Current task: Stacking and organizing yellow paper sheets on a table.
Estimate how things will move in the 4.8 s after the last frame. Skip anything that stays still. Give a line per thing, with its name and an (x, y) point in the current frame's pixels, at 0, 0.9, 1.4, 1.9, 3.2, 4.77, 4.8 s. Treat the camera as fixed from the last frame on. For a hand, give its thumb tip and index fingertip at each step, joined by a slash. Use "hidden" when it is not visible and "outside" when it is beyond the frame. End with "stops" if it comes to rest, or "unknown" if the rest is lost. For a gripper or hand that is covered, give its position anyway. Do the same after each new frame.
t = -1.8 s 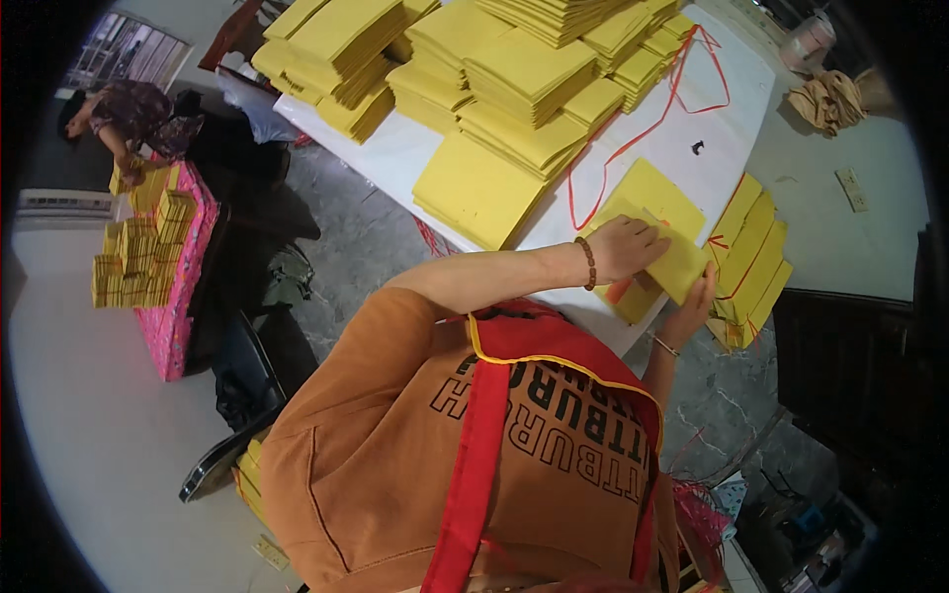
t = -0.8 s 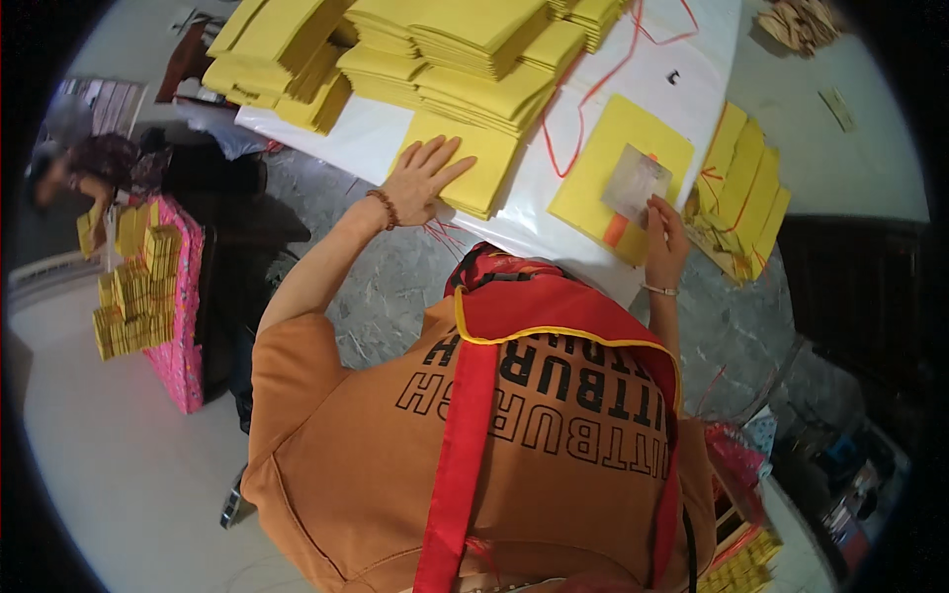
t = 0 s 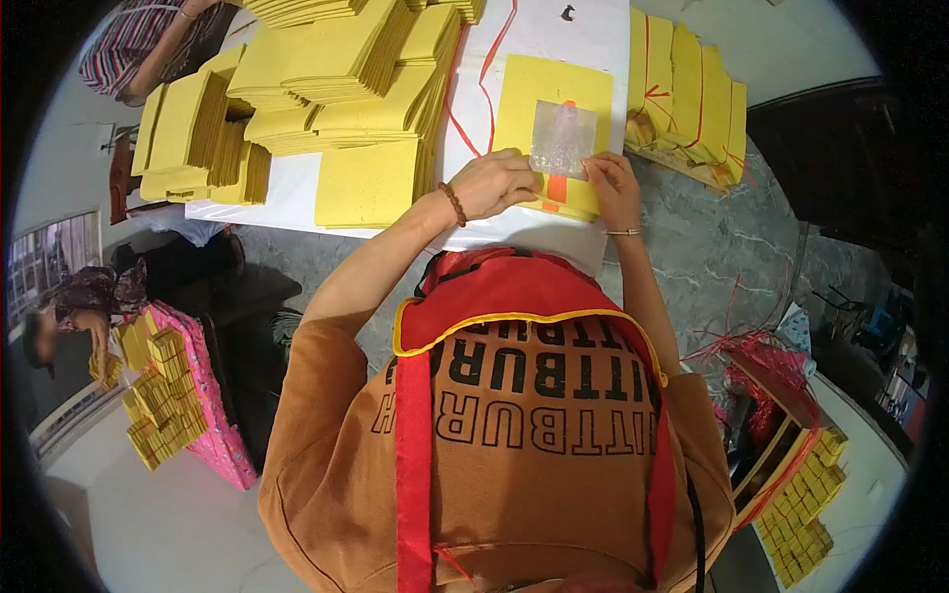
yellow paper with silver foil: (553, 133) (554, 126) (558, 132) (568, 166) (555, 152) (380, 163) (366, 168)
left hand: (530, 202)/(532, 189) (530, 175)/(526, 176) (503, 184)/(524, 156) (515, 170)/(513, 164) (567, 178)/(572, 140) (381, 198)/(388, 160) (355, 204)/(358, 166)
right hand: (589, 168)/(586, 163) (588, 186)/(588, 172) (593, 186)/(594, 171) (594, 207)/(593, 190) (591, 169)/(607, 149) (586, 165)/(579, 150) (569, 169)/(562, 155)

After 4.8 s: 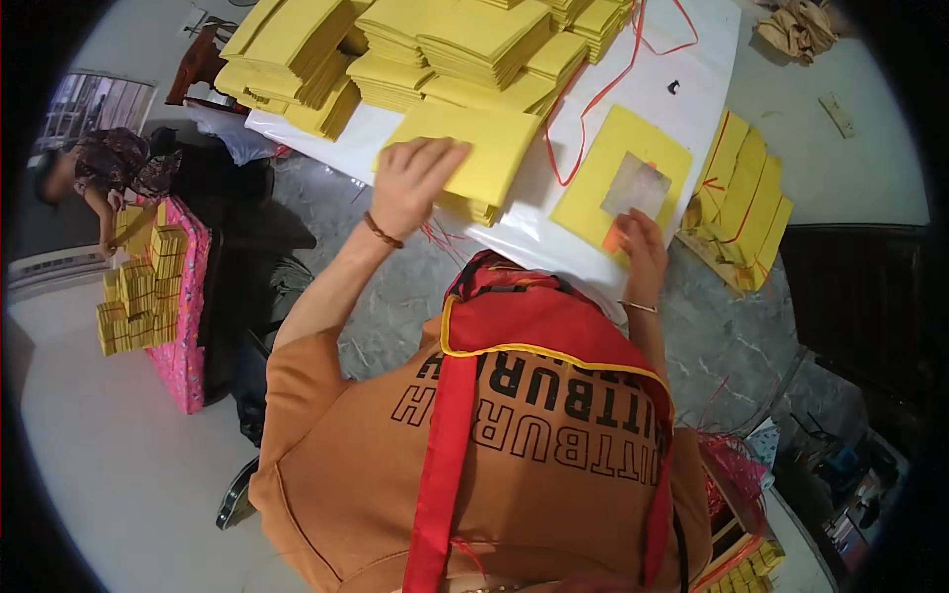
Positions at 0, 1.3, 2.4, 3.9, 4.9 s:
stack of folded yellow papers: (466, 205) (455, 171) (472, 189) (522, 182) (462, 145)
left hand: (442, 176)/(463, 144) (441, 160)/(436, 161) (449, 228)/(442, 149) (501, 167)/(475, 143) (411, 143)/(401, 116)
right hand: (633, 224)/(629, 210) (495, 198)/(516, 164) (493, 234)/(533, 170) (570, 201)/(528, 198) (509, 169)/(516, 140)

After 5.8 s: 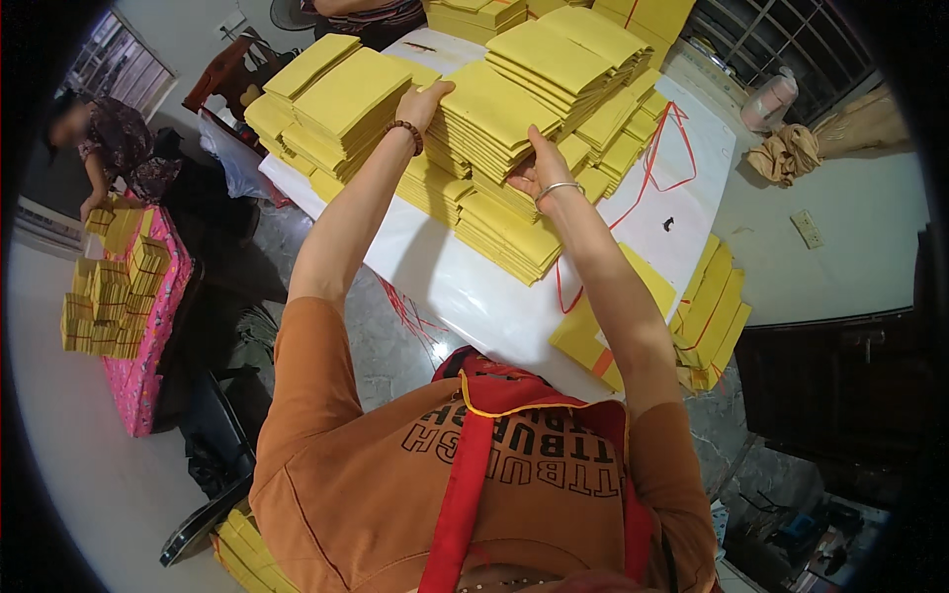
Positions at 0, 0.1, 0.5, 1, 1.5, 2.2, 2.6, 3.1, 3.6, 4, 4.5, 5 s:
yellow paper with silver foil: (608, 319) (608, 319) (608, 319) (608, 319) (622, 317) (623, 315) (622, 316) (603, 349) (617, 324) stops
left hand: (449, 85)/(435, 95) (447, 85)/(424, 90) (433, 67)/(407, 78) (561, 277)/(564, 263) (573, 361)/(591, 349) (585, 346)/(583, 344) (584, 351)/(593, 336) (559, 333)/(581, 334) (587, 308)/(572, 309) (581, 302)/(570, 302) (606, 347)/(626, 320) (595, 355)/(620, 328)
right hand: (529, 126)/(525, 138) (528, 126)/(522, 140) (542, 115)/(535, 132) (659, 277)/(653, 269) (617, 366)/(621, 358) (632, 361)/(619, 357) (617, 363)/(619, 356) (618, 376)/(623, 361) (622, 352)/(636, 338) (621, 346)/(639, 332) (619, 349)/(639, 336) (597, 360)/(618, 340)

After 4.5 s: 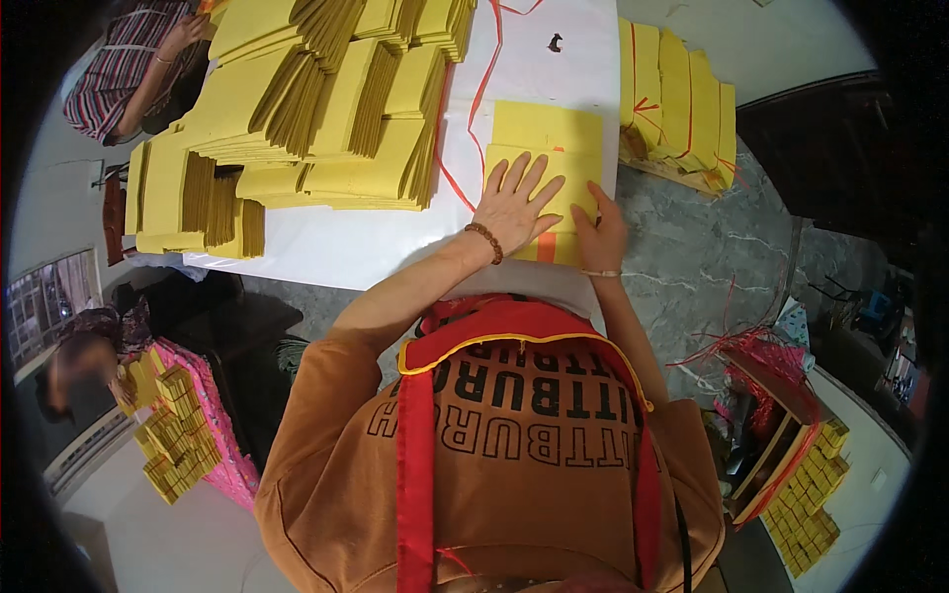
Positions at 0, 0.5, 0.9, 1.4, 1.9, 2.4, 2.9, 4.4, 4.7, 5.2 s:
yellow paper with silver foil: (544, 190) (547, 190) (547, 182) (248, 82) (268, 87) (271, 88) (273, 91) (235, 93) stops
left hand: (554, 219)/(560, 179) (548, 231)/(561, 189) (553, 202)/(560, 175) (226, 117)/(240, 78) (261, 122)/(274, 79) (262, 117)/(271, 84) (283, 137)/(280, 88) (518, 246)/(518, 236) (516, 231)/(512, 224) (513, 224)/(513, 223)
right hand: (572, 213)/(589, 186) (555, 236)/(571, 200) (665, 199)/(646, 175) (650, 206)/(626, 188) (640, 200)/(618, 189) (636, 188)/(625, 180) (631, 176)/(620, 169) (579, 227)/(571, 225) (604, 212)/(575, 219) (608, 212)/(577, 210)

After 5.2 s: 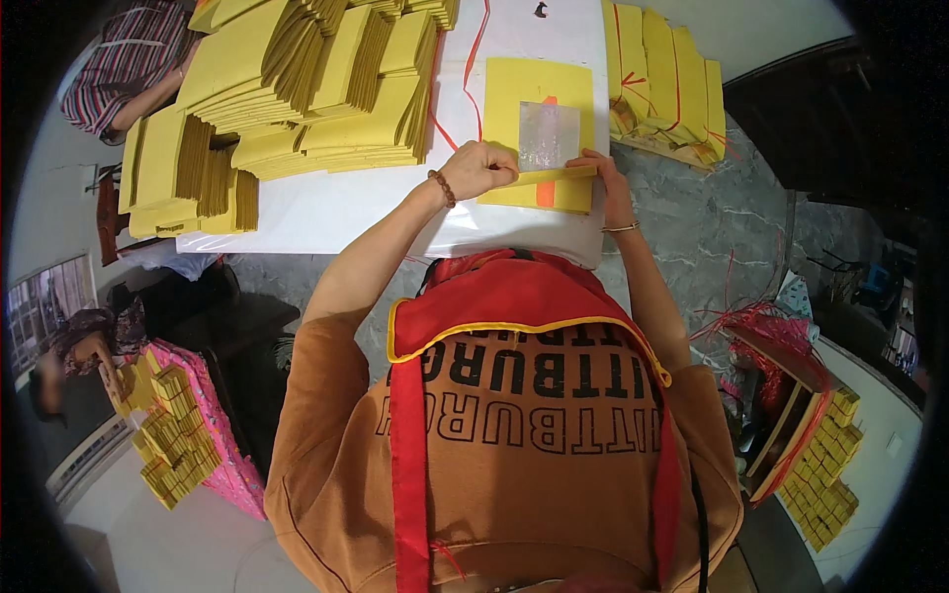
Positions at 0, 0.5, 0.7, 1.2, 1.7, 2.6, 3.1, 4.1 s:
yellow paper with silver foil: (540, 125) (543, 120) (544, 163) (542, 151) (537, 151) (543, 155) (510, 180) (364, 221)
left hand: (510, 177)/(510, 177) (500, 176)/(512, 147) (482, 181)/(510, 165) (495, 154)/(483, 161) (496, 146)/(485, 147) (544, 195)/(550, 153) (499, 198)/(515, 162) (511, 209)/(522, 187)
right hand: (604, 161)/(573, 164) (580, 173)/(578, 158) (583, 189)/(581, 169) (571, 176)/(576, 161) (572, 166)/(593, 144) (548, 218)/(556, 178) (640, 161)/(631, 142) (566, 184)/(565, 162)

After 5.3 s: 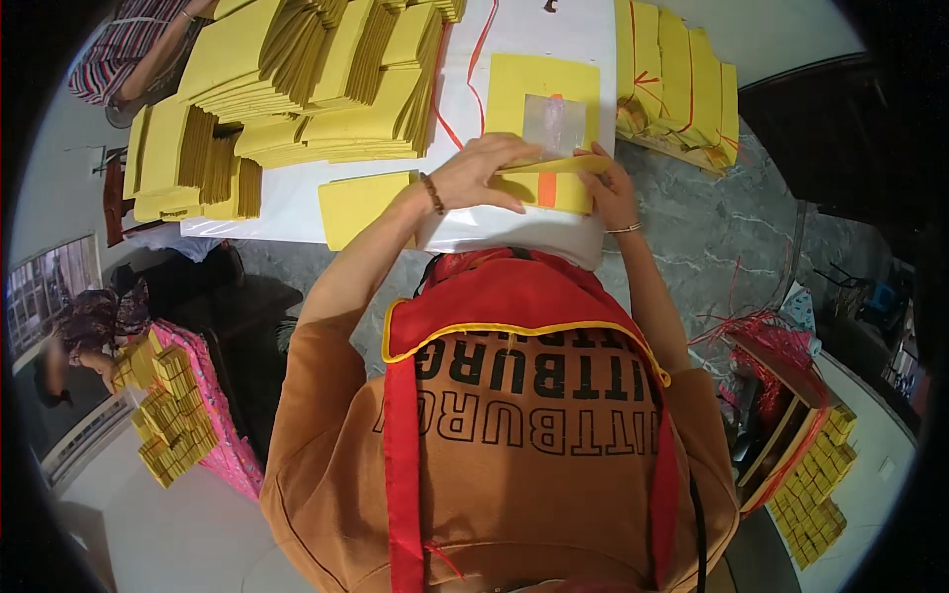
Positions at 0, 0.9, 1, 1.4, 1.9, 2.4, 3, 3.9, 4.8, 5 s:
yellow paper with silver foil: (544, 126) (539, 143) (539, 145) (542, 140) (535, 147) (386, 222) (359, 211) (353, 202) stops
left hand: (519, 192)/(534, 161) (498, 154)/(491, 156) (498, 154)/(490, 157) (526, 159)/(518, 119) (547, 190)/(556, 148) (413, 238)/(424, 202) (377, 232)/(388, 195) (518, 188)/(520, 178) (514, 202)/(526, 183) (516, 187)/(515, 180)
right hand: (578, 176)/(578, 153) (577, 171)/(590, 148) (577, 171)/(590, 147) (575, 167)/(589, 143) (554, 194)/(567, 157) (592, 185)/(607, 148) (596, 182)/(595, 155) (574, 180)/(570, 169) (585, 184)/(576, 164) (588, 180)/(577, 161)

